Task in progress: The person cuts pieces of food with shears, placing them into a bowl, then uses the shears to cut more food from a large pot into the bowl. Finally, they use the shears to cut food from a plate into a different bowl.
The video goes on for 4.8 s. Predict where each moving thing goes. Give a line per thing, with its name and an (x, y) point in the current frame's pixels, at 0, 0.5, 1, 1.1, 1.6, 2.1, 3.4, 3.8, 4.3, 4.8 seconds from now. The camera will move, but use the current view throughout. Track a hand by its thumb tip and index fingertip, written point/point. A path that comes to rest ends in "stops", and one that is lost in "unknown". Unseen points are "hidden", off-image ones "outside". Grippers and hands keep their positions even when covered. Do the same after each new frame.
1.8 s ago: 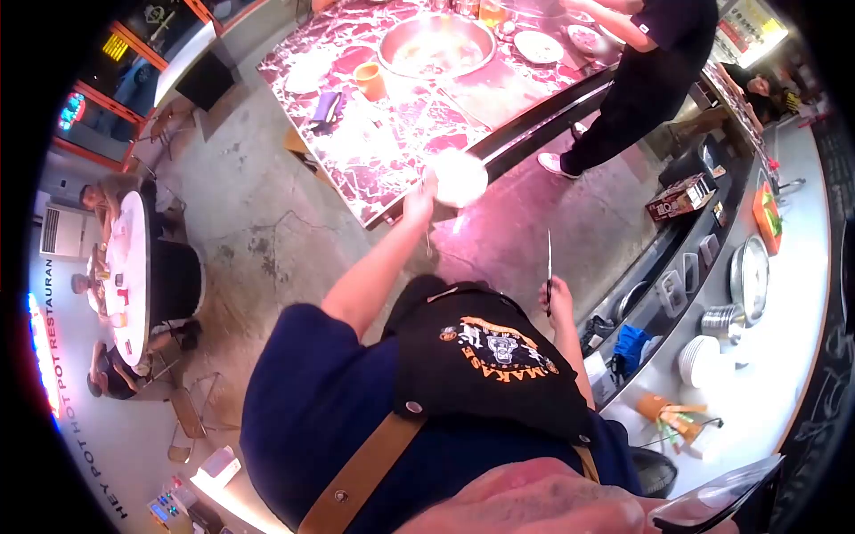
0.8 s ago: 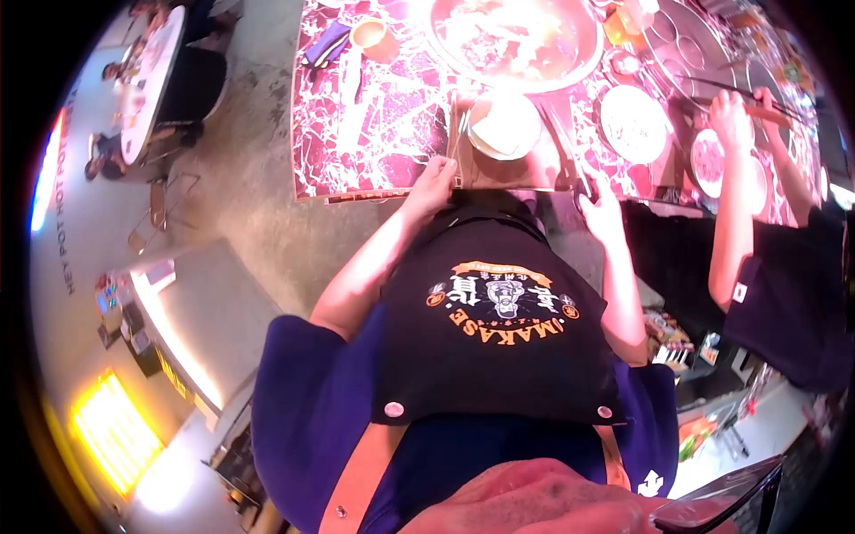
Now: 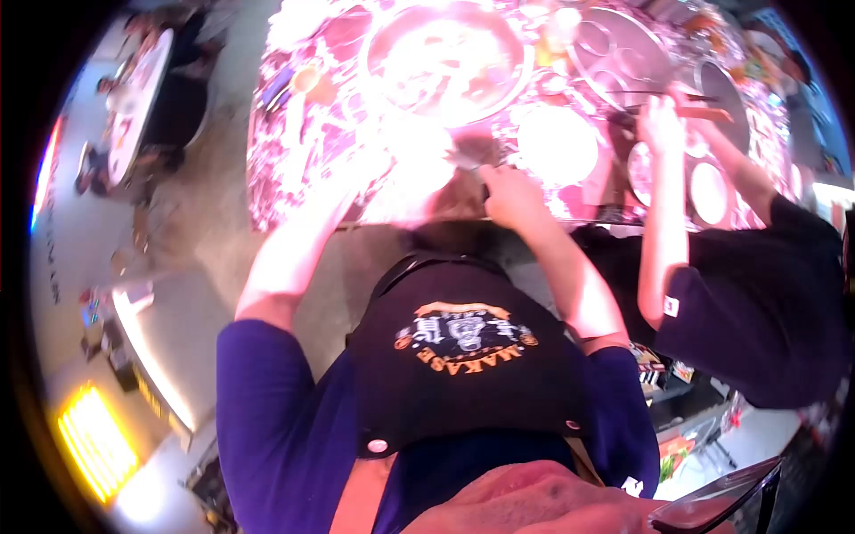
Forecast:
black-handled kitchen shears: (478, 171) (484, 180) (471, 172) (467, 176) (472, 169) (471, 177) (460, 162) (486, 172) (481, 186) (460, 177)
left hand: (390, 161)/(400, 153) (395, 182)/(401, 173) (382, 176)/(391, 169) (388, 179)/(398, 175) (391, 172)/(396, 166) (391, 176)/(402, 172) (375, 181)/(384, 178) (350, 182)/(355, 183) (371, 181)/(377, 179) (369, 184)/(375, 178)
right hand: (499, 193)/(494, 179) (508, 217)/(507, 178) (491, 200)/(486, 167) (482, 198)/(473, 168) (493, 192)/(481, 164) (488, 200)/(478, 174) (476, 180)/(472, 158) (508, 197)/(494, 172) (503, 209)/(496, 178) (486, 197)/(467, 171)

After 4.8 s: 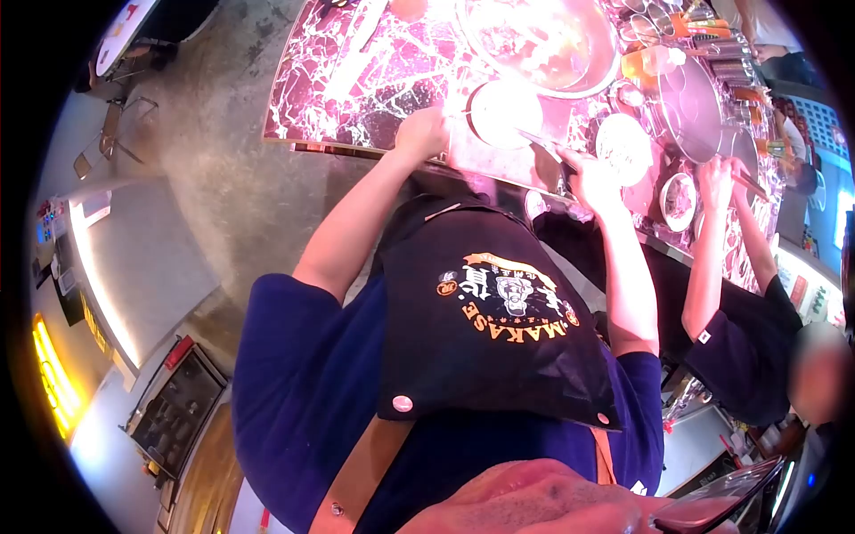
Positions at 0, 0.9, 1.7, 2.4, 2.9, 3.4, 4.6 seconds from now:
black-handled kitchen shears: (553, 150) (557, 159) (544, 169) (548, 140) (555, 150) (567, 145) (582, 147)
thin metal fork: (460, 113) (477, 136) (462, 125) (474, 119) (460, 119) (474, 104) (473, 124)
left hand: (445, 120)/(450, 115) (463, 134)/(473, 130) (456, 132)/(457, 131) (462, 126)/(474, 118) (440, 128)/(445, 125) (451, 108)/(451, 108) (459, 131)/(463, 127)
right hand: (572, 177)/(562, 147) (576, 190)/(572, 156) (549, 188)/(558, 153) (563, 169)/(560, 140) (570, 185)/(567, 151) (590, 178)/(583, 145) (607, 180)/(598, 146)

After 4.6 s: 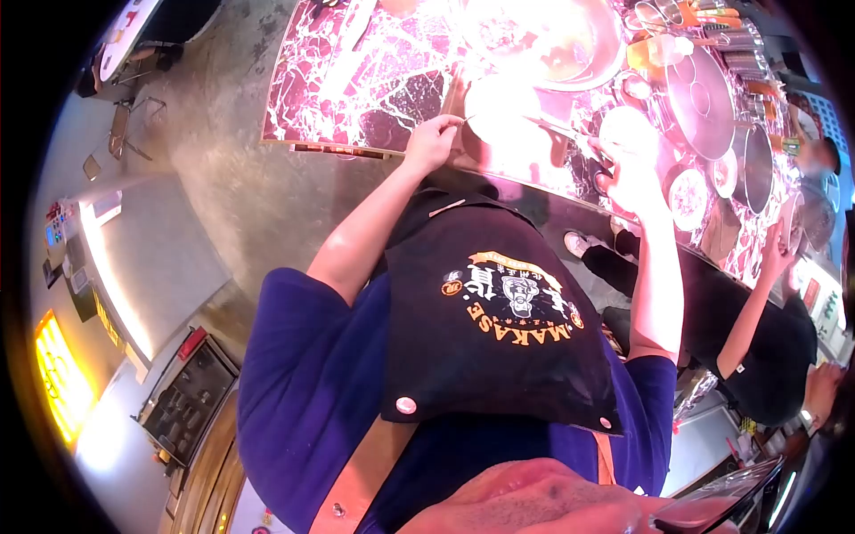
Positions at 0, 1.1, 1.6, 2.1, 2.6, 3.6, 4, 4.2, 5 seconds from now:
small steel bowl: (502, 111) (502, 111) (502, 111) (504, 110) (628, 112) (702, 68) (738, 93) (595, 77) (504, 101)
black-handled kitchen shears: (581, 143) (557, 147) (545, 162) (525, 151) (524, 127) stops
thin metal fork: (468, 120) (454, 112) (441, 93) hidden hidden (475, 87) (470, 82) (465, 78) (380, 158)
left hand: (453, 128)/(458, 123) (437, 120)/(439, 118) (414, 105)/(419, 99) (473, 106)/(480, 92) (594, 110)/(596, 95) (471, 100)/(473, 99) (462, 99)/(473, 98) (460, 93)/(466, 93) (403, 173)/(407, 170)
right hand: (605, 179)/(596, 142) (562, 182)/(570, 145) (550, 180)/(549, 151) (538, 142)/(544, 141) (643, 141)/(644, 144) (713, 93)/(714, 97) (729, 110)/(730, 112) (619, 102)/(614, 114) (725, 54)/(719, 55)

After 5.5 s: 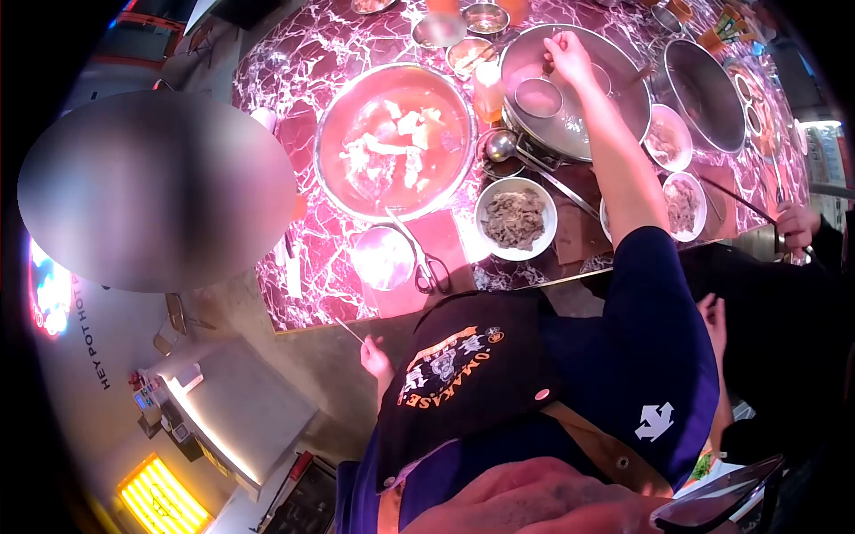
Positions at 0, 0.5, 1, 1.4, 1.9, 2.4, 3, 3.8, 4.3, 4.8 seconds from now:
black-handled kitchen shears: (421, 258) (421, 258) (421, 258) (426, 266) (437, 239) (423, 169) (436, 179) (409, 238) (437, 281) (428, 286)
thin metal fork: (349, 330) (347, 354) (344, 336) (331, 313) (350, 290) (368, 254) (359, 210) (364, 262) (376, 290) (386, 287)
round hot pot strainer basket: (538, 96) (542, 77) (542, 78) (542, 78) (542, 78) (542, 78) (542, 78) hidden hidden hidden
left hand: (367, 337)/(372, 336) (363, 359)/(368, 358) (356, 341)/(360, 337) (338, 323)/(343, 317) (362, 307)/(368, 301) (380, 270)/(385, 271) (348, 228)/(352, 223) (357, 276)/(366, 267) (376, 305)/(382, 304) (381, 302)/(390, 294)
right hand: (543, 39)/(552, 45) (544, 28)/(557, 21) (453, 272)/(453, 262) (421, 278)/(436, 263) (439, 259)/(437, 237) (439, 175)/(424, 161) (447, 186)/(438, 173) (441, 270)/(419, 238) (453, 298)/(436, 278) (437, 309)/(429, 282)

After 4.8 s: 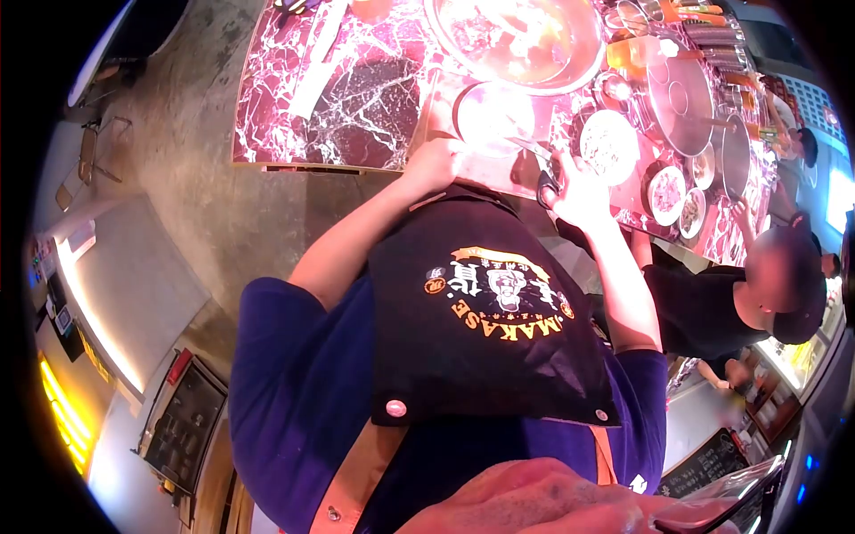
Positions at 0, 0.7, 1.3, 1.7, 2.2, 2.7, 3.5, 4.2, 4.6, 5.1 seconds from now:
black-handled kitchen shears: (544, 160) (560, 160) (579, 81) (564, 68) (564, 66) (564, 66) (580, 63) (586, 103) (550, 155) (534, 164)
thin metal fork: (473, 140) (466, 136) (489, 71) (517, 62) (511, 53) (513, 48) (498, 43) (480, 82) (476, 94) (470, 109)
left hand: (459, 154)/(468, 151) (443, 137)/(445, 137) (466, 62)/(466, 65) (493, 65)/(490, 66) (486, 58)/(483, 60) (490, 55)/(485, 57) (483, 54)/(486, 53) (470, 82)/(477, 76) (455, 135)/(468, 122) (450, 140)/(458, 132)
right hand: (552, 187)/(559, 156) (579, 200)/(580, 164) (595, 101)/(591, 82) (580, 86)/(571, 73) (576, 83)/(571, 72) (579, 88)/(570, 73) (587, 82)/(580, 77) (599, 139)/(603, 110) (555, 183)/(565, 154) (545, 196)/(553, 169)

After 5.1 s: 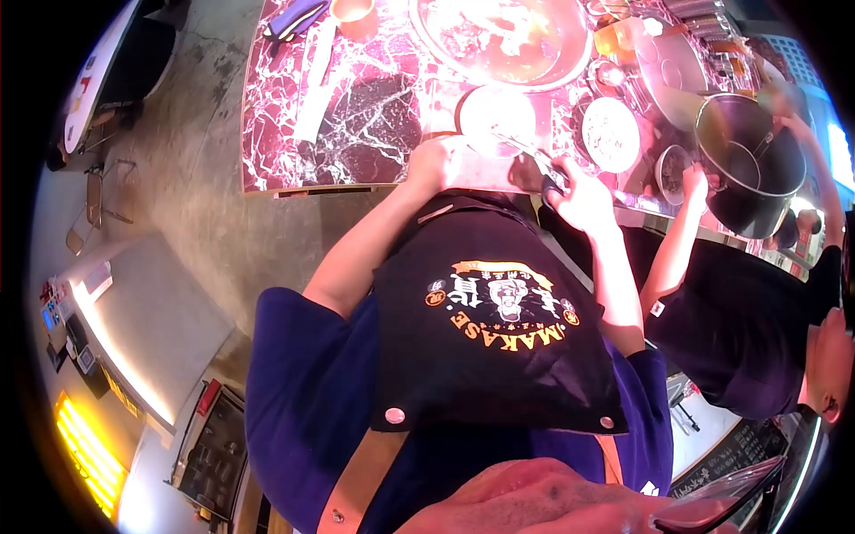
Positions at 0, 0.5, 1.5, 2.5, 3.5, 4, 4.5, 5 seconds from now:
black-handled kitchen shears: (540, 160) (543, 156) (574, 57) (565, 49) (515, 20) (534, 25) (556, 30) (557, 42)
thin metal fork: (470, 115) (467, 130) (453, 93) (464, 33) (457, 3) (472, 16) (486, 7) (492, 13)
left hand: (456, 147)/(462, 138) (454, 146)/(473, 131) (431, 109)/(431, 108) (449, 47)/(450, 47) (448, 19)/(448, 18) (461, 28)/(460, 27) (471, 20)/(471, 18) (472, 20)/(470, 21)
right hand: (555, 190)/(559, 163) (562, 187)/(568, 157) (581, 75)/(582, 62) (582, 74)/(575, 50) (527, 29)/(523, 14) (550, 42)/(544, 22) (571, 51)/(572, 29) (574, 72)/(580, 42)

